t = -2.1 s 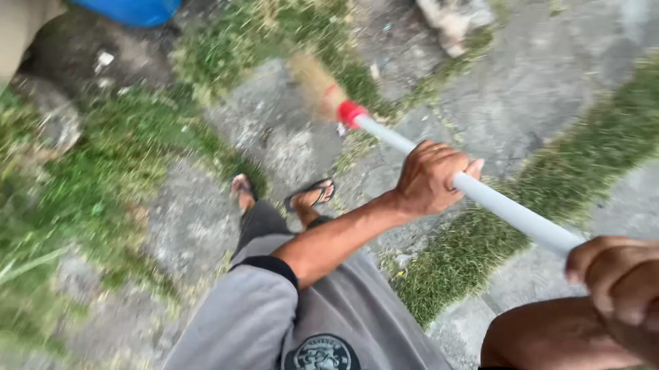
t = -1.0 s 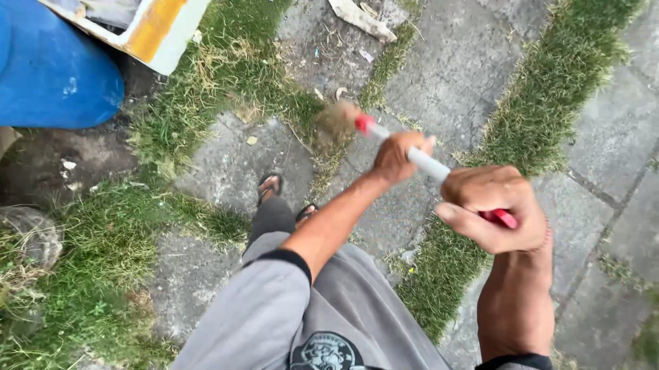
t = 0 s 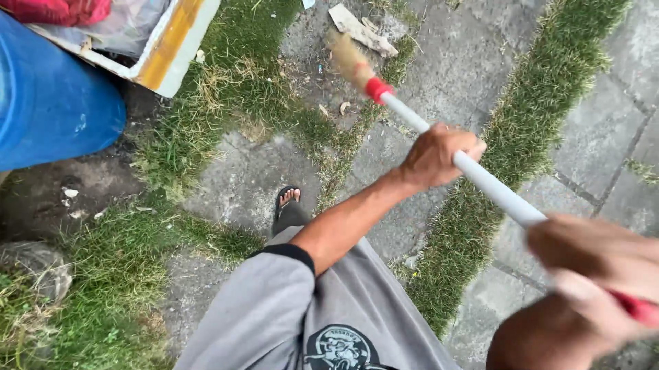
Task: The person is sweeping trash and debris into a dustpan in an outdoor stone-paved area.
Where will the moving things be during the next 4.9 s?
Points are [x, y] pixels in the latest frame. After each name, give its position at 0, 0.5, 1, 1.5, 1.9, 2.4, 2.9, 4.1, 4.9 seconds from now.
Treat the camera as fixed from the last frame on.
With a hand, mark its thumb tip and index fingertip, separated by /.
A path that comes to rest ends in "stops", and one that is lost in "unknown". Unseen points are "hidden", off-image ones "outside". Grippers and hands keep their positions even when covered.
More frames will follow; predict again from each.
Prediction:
straw broom with white handle: [420, 124] [370, 146] [337, 146] [440, 49] [414, 54] outside outside outside outside
left hand: [481, 150]/[461, 157] [416, 152]/[405, 157] [393, 162]/[389, 161] [465, 80]/[458, 82] [426, 88]/[427, 88] [533, 25]/[523, 22] [470, 12]/[458, 17] outside outside
right hand: [563, 257]/[561, 261] [461, 204]/[478, 235] [538, 186]/[526, 213] [584, 58]/[592, 75] [564, 27]/[566, 51] outside outside/[571, 2] outside outside

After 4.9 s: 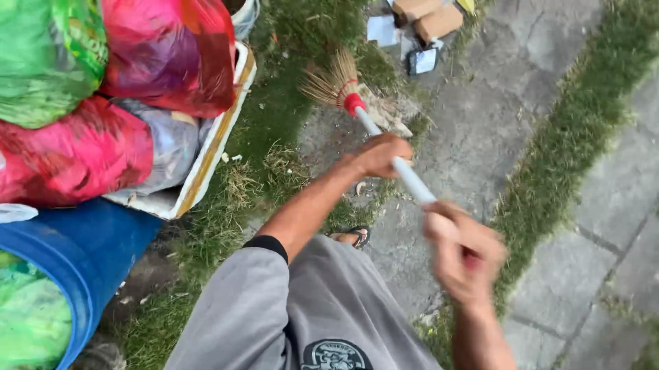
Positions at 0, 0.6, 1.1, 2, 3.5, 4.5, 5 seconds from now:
straw broom with white handle: [381, 142] [405, 152] [464, 280] [490, 245] outside outside outside
crumpled dirty paper strip: [386, 115] [386, 115] [386, 115] [505, 127] [399, 46] stops
left hand: [406, 171]/[398, 167] [429, 189]/[421, 186] [494, 338]/[487, 325] [465, 271]/[462, 262] [637, 297]/[618, 280] [647, 159]/[633, 153] outside
right hand: [441, 219]/[432, 221] [479, 249]/[478, 270] unknown

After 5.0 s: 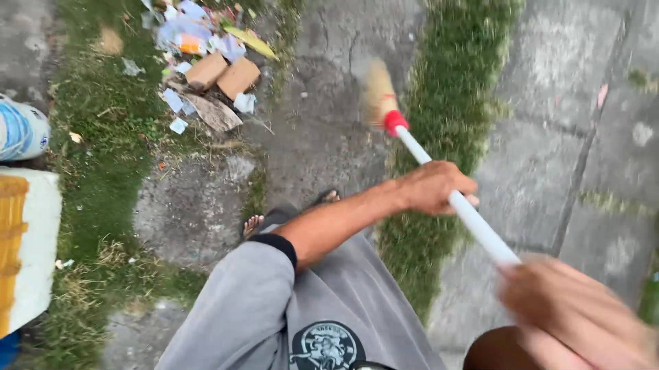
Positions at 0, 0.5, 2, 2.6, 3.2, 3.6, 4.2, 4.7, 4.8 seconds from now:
straw broom with white handle: [429, 164] [369, 118] outside outside outside outside outside outside outside
crumpled dirty paper strip: [213, 111] [225, 70] [211, 106] [211, 106] [211, 106] [211, 106] hidden hidden hidden
small brown cardboard box: [238, 78] [250, 39] [240, 83] stops
small brown cardboard box: [206, 71] [226, 34] [212, 66] stops
pile of paper and plastic scraps: [193, 33] [193, 33] outside [199, 29] stops
left hand: [468, 203]/[449, 199] [409, 140]/[405, 138] outside outside outside outside outside outside outside
right hand: [514, 306]/[505, 291] [553, 124]/[537, 140] outside outside outside outside unknown

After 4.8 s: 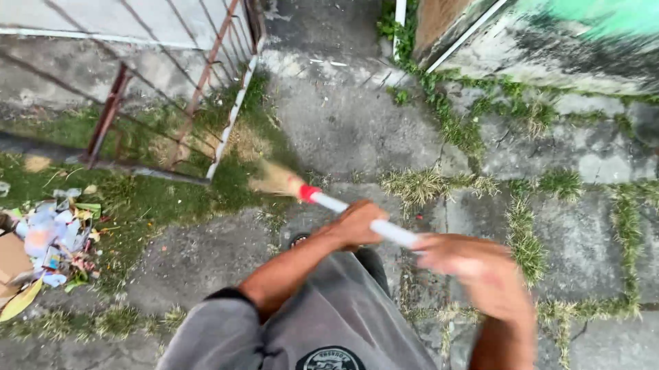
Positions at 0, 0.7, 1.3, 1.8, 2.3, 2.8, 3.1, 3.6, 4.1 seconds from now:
straw broom with white handle: [348, 211] [405, 90] outside outside outside outside outside outside outside
left hand: [377, 234]/[376, 231] [414, 123]/[408, 121] outside outside outside outside outside outside outside
right hand: [460, 271]/[431, 266] [515, 55]/[502, 73] outside outside outside outside outside outside outside

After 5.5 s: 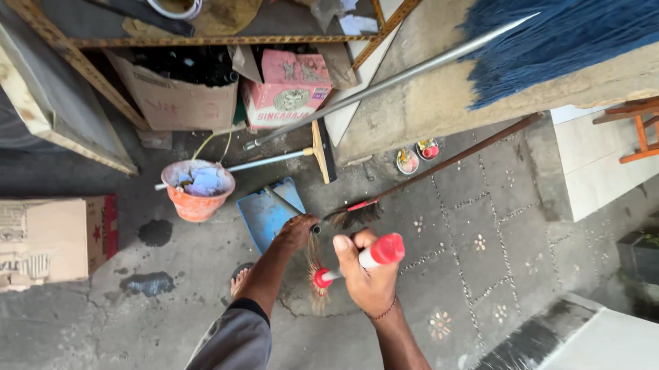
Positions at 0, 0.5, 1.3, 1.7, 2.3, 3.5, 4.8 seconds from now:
straw broom with white handle: [345, 269] outside outside hidden hidden hidden hidden
blue long-handled dustpan: [273, 213] [261, 233] outside outside outside hidden hidden
left hand: [306, 231]/[317, 221] [304, 301]/[302, 291] outside unknown
right hand: [341, 242]/[352, 259] [333, 360]/outside unknown

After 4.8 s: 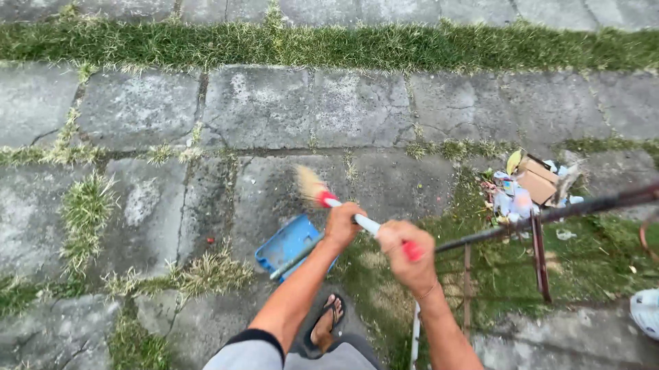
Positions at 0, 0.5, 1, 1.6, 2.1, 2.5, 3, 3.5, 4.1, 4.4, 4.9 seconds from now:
straw broom with white handle: [350, 214] [437, 97] [471, 56] [646, 30] outside outside outside [564, 120] [569, 108] [596, 108] [652, 123]
blue long-handled dustpan: [295, 250] [411, 157] [407, 91] [551, 46] [637, 28] outside outside outside outside [638, 130] [614, 130]
crumpled dirty paper strip: [567, 183] [567, 183] [567, 183] [567, 183] [567, 183] [567, 183] [567, 183] [567, 183] [567, 183] [632, 161] [646, 147]
small brown cardboard box: [542, 171] [542, 171] [542, 171] [542, 171] [542, 171] [542, 171] [542, 171] [542, 171] [542, 171] [572, 179] [624, 149]
small brown cardboard box: [535, 187] [535, 187] [535, 187] [535, 187] [535, 187] [535, 187] [535, 187] [535, 187] [535, 187] [567, 188] [628, 155]
pile of paper and plastic scraps: [510, 198] [510, 198] [510, 198] [510, 198] [510, 198] [510, 198] [510, 198] [510, 198] [510, 198] [549, 212] [558, 201]
left hand: [364, 225]/[364, 219] [437, 139]/[447, 128] [456, 93]/[467, 87] [564, 53]/[571, 52] [650, 35]/[658, 35] outside outside outside [657, 105]/outside [626, 118]/[640, 126] [605, 121]/[606, 122]
right hand: [382, 238]/[385, 252] [490, 99]/[487, 118] [464, 34]/[469, 41] [658, 27]/[652, 35] outside outside [657, 84]/outside [570, 121]/[563, 126] [576, 112]/[565, 114] [601, 108]/[593, 112] [657, 124]/[652, 128]

